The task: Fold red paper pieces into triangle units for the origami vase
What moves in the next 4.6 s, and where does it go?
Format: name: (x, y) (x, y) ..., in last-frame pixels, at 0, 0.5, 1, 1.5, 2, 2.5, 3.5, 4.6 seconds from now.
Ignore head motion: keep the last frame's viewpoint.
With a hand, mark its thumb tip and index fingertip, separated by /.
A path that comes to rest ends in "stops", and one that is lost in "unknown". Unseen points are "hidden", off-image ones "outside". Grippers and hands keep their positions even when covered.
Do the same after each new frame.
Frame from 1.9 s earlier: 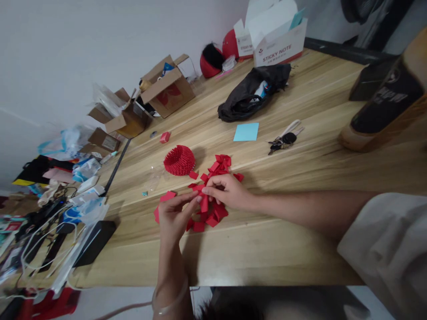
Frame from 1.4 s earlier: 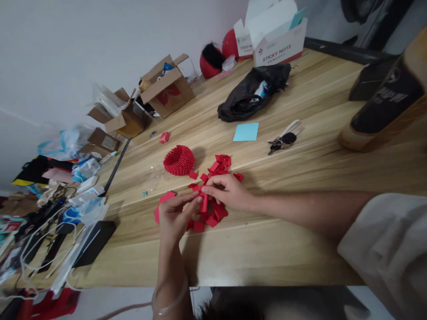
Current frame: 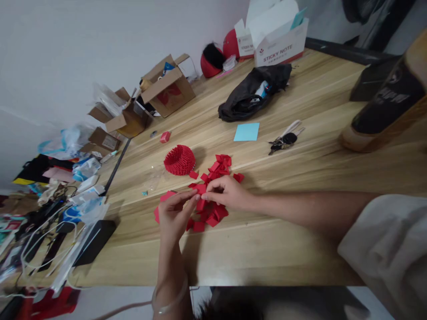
left hand: (200, 198)/(197, 191) (200, 198)/(198, 192) (201, 198)/(199, 193) (200, 197)/(199, 192) (200, 198)/(200, 193) (201, 198)/(201, 192) (203, 197)/(206, 195) (199, 196)/(200, 195)

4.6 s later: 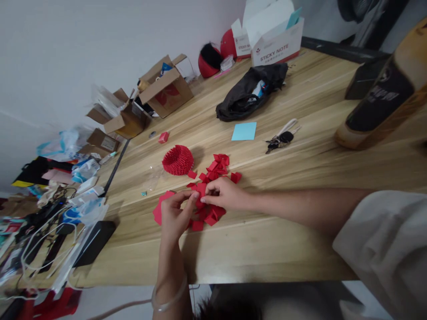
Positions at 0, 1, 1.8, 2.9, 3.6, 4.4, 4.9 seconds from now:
left hand: (198, 196)/(199, 194) (198, 195)/(195, 189) (196, 195)/(195, 188) (198, 196)/(198, 190) (198, 196)/(197, 191) (199, 195)/(196, 191) (195, 194)/(192, 187)
right hand: (200, 202)/(209, 203) (200, 192)/(208, 201) (200, 193)/(201, 195) (202, 188)/(207, 196) (199, 197)/(208, 200) (201, 205)/(208, 208) (201, 189)/(206, 194)

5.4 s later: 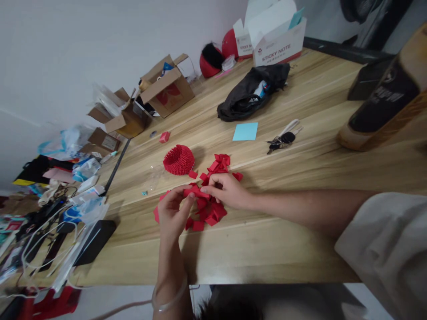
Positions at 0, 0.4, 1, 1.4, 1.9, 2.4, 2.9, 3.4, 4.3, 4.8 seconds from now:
right hand: (200, 190)/(213, 195) (202, 190)/(208, 194) (206, 192)/(208, 193) (205, 194)/(208, 195) (205, 199)/(207, 201) (205, 197)/(207, 199) (204, 194)/(208, 197) (202, 195)/(202, 203) (199, 197)/(198, 198) (202, 189)/(203, 191)

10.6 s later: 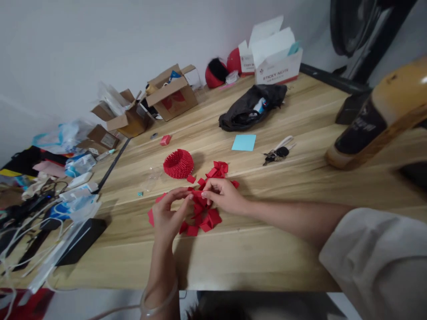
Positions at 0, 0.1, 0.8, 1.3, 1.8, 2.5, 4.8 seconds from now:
small red paper piece: (197, 194) (199, 194) (204, 201) (206, 201) (206, 202) (206, 201) hidden
red paper sheet: hidden hidden hidden hidden (163, 197) (165, 202) (198, 198)
left hand: (192, 197)/(187, 190) (182, 193)/(178, 188) (165, 201)/(167, 196) (171, 211)/(175, 205) (155, 207)/(162, 197) (163, 204)/(169, 201) unknown

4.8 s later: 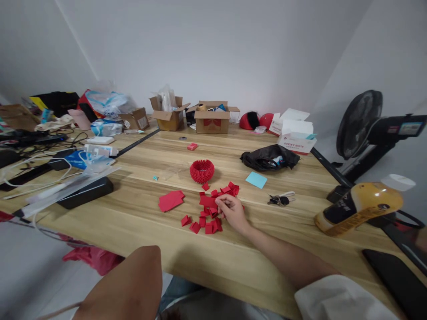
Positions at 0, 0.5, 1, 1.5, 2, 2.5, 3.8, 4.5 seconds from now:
red paper sheet: (209, 203) (209, 202) (212, 203) (209, 202) (207, 208) (208, 211) (209, 213) (207, 214)
right hand: (216, 200)/(216, 204) (216, 200)/(216, 204) (217, 200)/(216, 204) (213, 204)/(214, 206) (212, 207)/(215, 213) (209, 211)/(210, 210) (210, 206)/(211, 213) (207, 212)/(210, 219)

